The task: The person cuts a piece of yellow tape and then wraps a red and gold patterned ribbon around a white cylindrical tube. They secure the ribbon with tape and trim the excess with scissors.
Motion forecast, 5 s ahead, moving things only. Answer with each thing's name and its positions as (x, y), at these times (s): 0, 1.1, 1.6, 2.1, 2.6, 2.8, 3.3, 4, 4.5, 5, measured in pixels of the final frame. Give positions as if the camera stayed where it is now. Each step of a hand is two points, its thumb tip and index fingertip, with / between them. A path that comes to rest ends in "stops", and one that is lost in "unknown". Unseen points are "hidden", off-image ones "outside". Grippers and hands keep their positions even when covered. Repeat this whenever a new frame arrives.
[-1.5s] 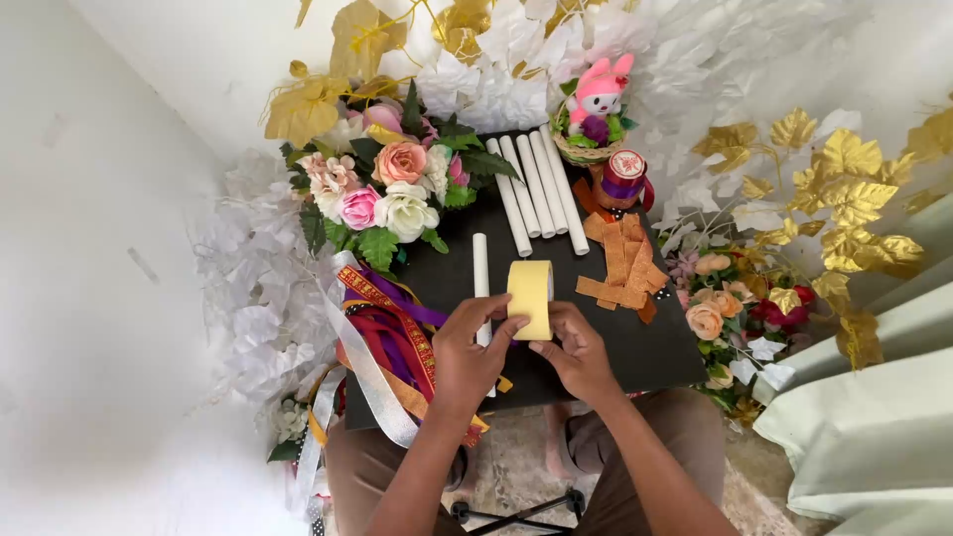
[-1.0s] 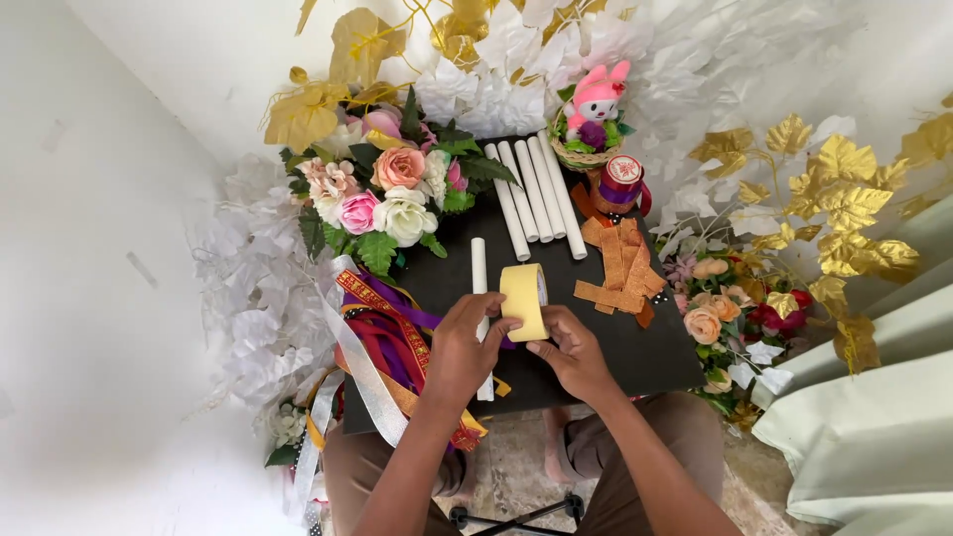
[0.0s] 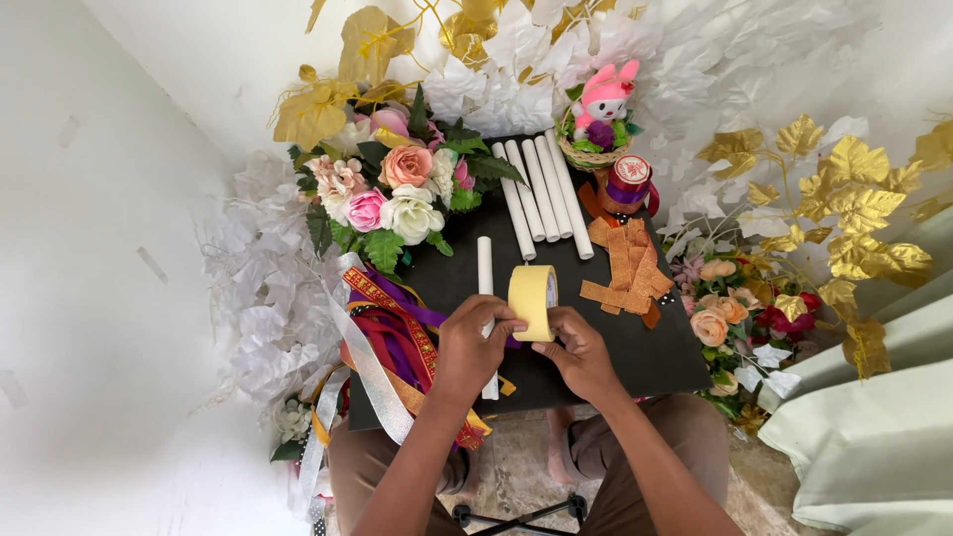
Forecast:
left hand: (526, 319)/(514, 314) (526, 322)/(510, 303) (525, 323)/(510, 307) (528, 323)/(509, 311) (524, 322)/(514, 301) (525, 320)/(513, 300) (526, 323)/(509, 303) (523, 324)/(501, 292) (505, 311)/(505, 303) (500, 299)/(500, 300)

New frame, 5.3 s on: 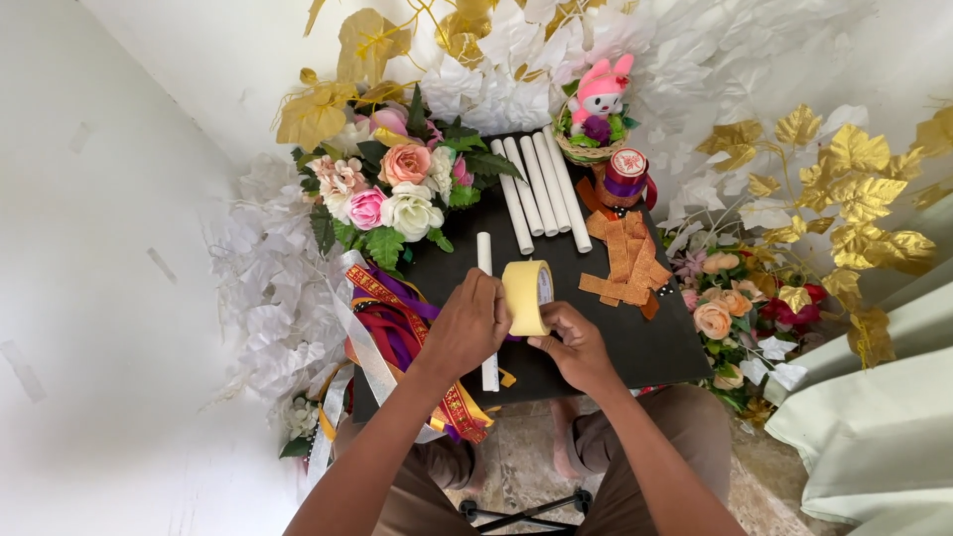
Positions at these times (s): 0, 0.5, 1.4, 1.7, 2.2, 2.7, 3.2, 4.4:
left hand: (496, 300)/(498, 298) (508, 293)/(509, 291) (485, 264)/(494, 249) (498, 271)/(495, 272) (486, 262)/(491, 270) (493, 252)/(494, 213) (504, 269)/(503, 272) (507, 260)/(506, 269)
right hand: (533, 334)/(538, 329) (534, 330)/(538, 325) (528, 321)/(530, 313) (522, 322)/(526, 316) (520, 315)/(521, 314) (521, 318)/(524, 310) (519, 323)/(522, 317) (518, 316)/(524, 318)

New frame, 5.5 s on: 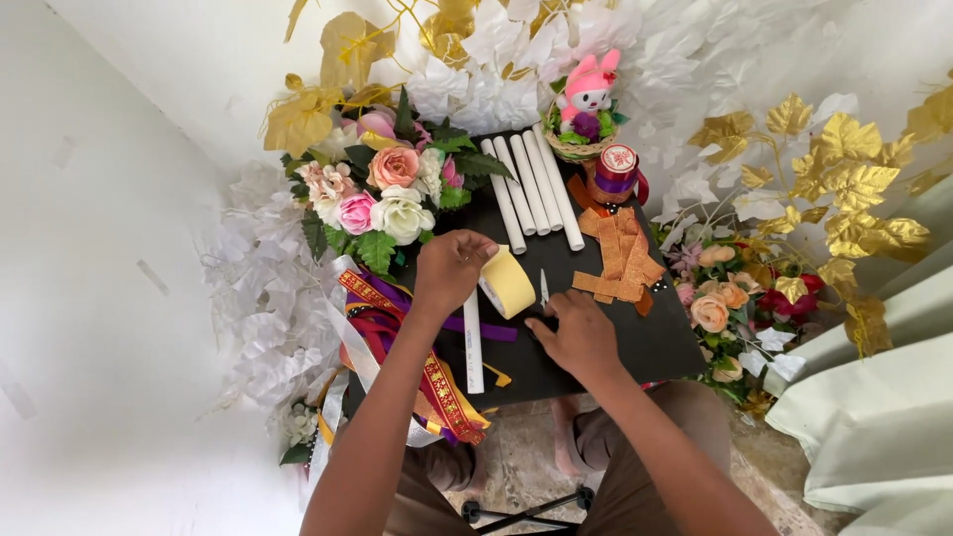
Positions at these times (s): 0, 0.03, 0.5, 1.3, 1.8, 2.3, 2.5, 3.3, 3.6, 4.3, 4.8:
black-handled scissors: (545, 299) (546, 299) (563, 318) (551, 265) (537, 262) (540, 261) (543, 262) (545, 262) (542, 263) (539, 264) (536, 257)
left hand: (494, 240)/(493, 245) (494, 240)/(494, 245) (491, 238)/(492, 238) (499, 249)/(500, 247) (498, 248)/(498, 251) (495, 253)/(498, 263) stops
right hand: (535, 323)/(550, 318) (538, 324)/(553, 319) (563, 336)/(578, 315) (568, 287)/(559, 245) (551, 289)/(541, 247) (553, 292)/(543, 249) (553, 291)/(545, 248) (556, 281)/(549, 246) (551, 285)/(542, 249) (547, 281)/(537, 250) (545, 272)/(536, 247)

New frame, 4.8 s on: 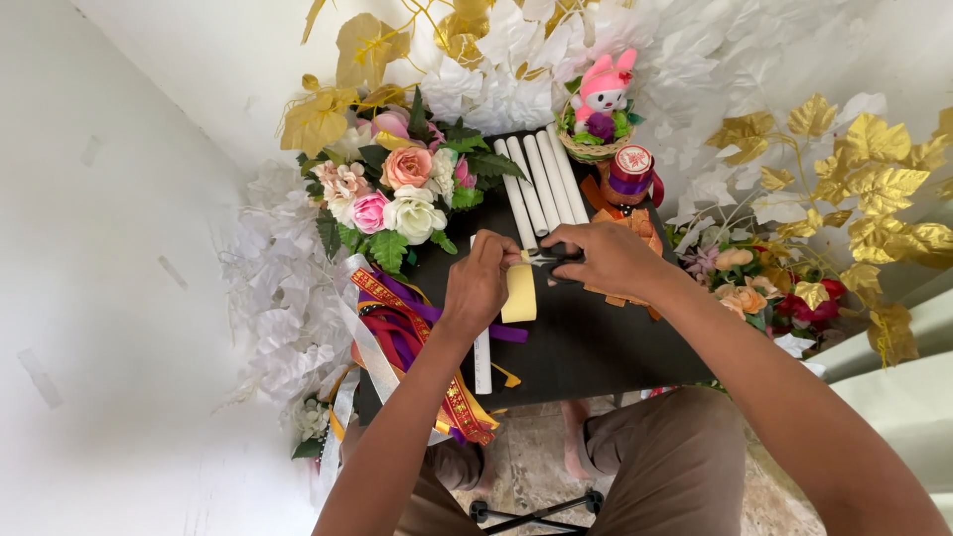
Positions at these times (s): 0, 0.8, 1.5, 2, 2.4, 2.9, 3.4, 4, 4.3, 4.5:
black-handled scissors: (548, 259) (587, 317) (603, 325) (603, 325) (586, 317) (603, 326) (566, 339) (565, 334) stops
cut piece of yellow tape: hidden hidden (508, 249) (466, 244) (496, 285) (511, 290) (524, 294) (530, 297) stops
left hand: (516, 250)/(511, 261) (508, 248)/(503, 258) (501, 245)/(499, 247) (443, 236)/(461, 244) (489, 275)/(494, 279) (506, 278)/(509, 282) (522, 283)/(523, 286) (528, 288)/(529, 289) stops
right hand: (558, 273)/(548, 248) (597, 335)/(603, 310) (529, 322)/(528, 312) (535, 312)/(529, 300) (591, 327)/(594, 312) (602, 345)/(616, 323) (559, 356)/(561, 321) (558, 350)/(560, 318) stops

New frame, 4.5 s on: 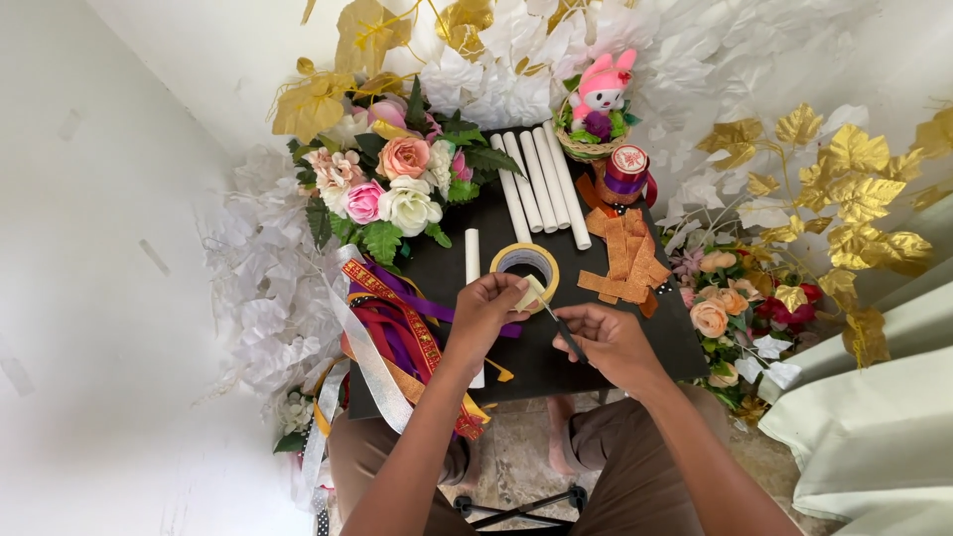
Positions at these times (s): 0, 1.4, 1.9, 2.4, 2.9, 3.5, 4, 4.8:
black-handled scissors: (563, 328) (560, 331) (554, 336) (561, 338) (554, 352) (574, 340) (557, 336) (567, 335)
cut piece of yellow tape: (530, 293) (525, 302) (507, 277) (525, 268) (524, 265) (520, 278) (533, 294) (542, 294)
left hand: (528, 282)/(529, 284) (524, 291)/(527, 294) (531, 281)/(507, 267) (541, 297)/(524, 262) (534, 296)/(520, 257) (525, 295)/(518, 272) (529, 295)/(533, 281) (540, 299)/(540, 283)
right hand: (555, 341)/(556, 317) (553, 341)/(553, 322) (549, 345)/(553, 333) (555, 350)/(561, 338) (552, 365)/(559, 351) (564, 353)/(568, 331) (546, 347)/(551, 320) (559, 349)/(560, 329)

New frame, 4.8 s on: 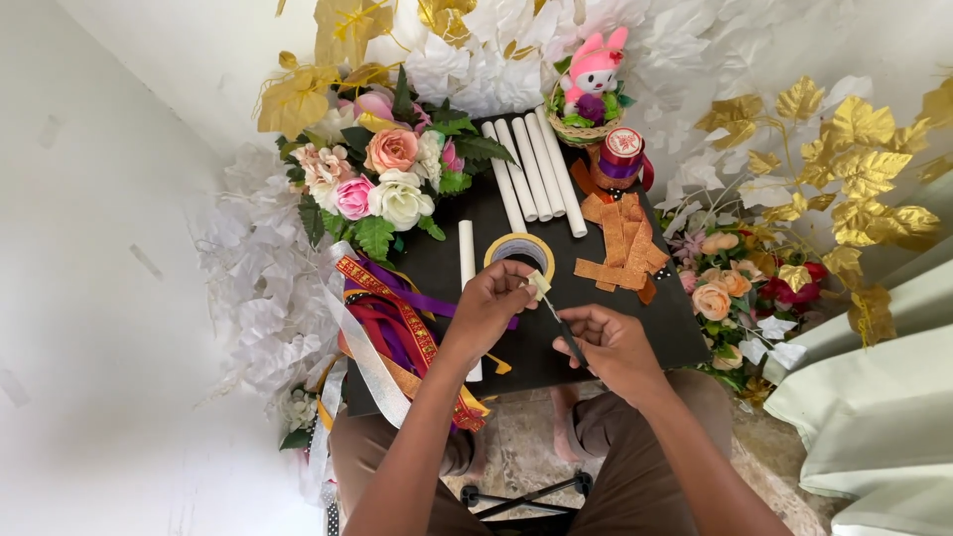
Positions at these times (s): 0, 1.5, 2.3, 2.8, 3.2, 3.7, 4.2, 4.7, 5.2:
black-handled scissors: (563, 326) (560, 329) (575, 282) (567, 283) (573, 283) (569, 279) (560, 262) (556, 257) (565, 269)
cut piece of yellow tape: (536, 284) (535, 287) (544, 298) (536, 303) (540, 300) (521, 303) (507, 270) (507, 276) (509, 287)
left hand: (534, 290)/(534, 273) (533, 295)/(535, 276) (540, 304)/(543, 287) (541, 309)/(545, 292) (545, 309)/(548, 290) (531, 311)/(537, 270) (523, 266)/(523, 254) (484, 247)/(509, 242) (512, 301)/(508, 251)
right hand: (556, 339)/(557, 319) (552, 342)/(554, 321) (555, 299)/(575, 269) (550, 305)/(566, 271) (555, 303)/(571, 270) (552, 302)/(564, 270) (548, 276)/(564, 256) (544, 274)/(562, 255) (543, 283)/(556, 255)

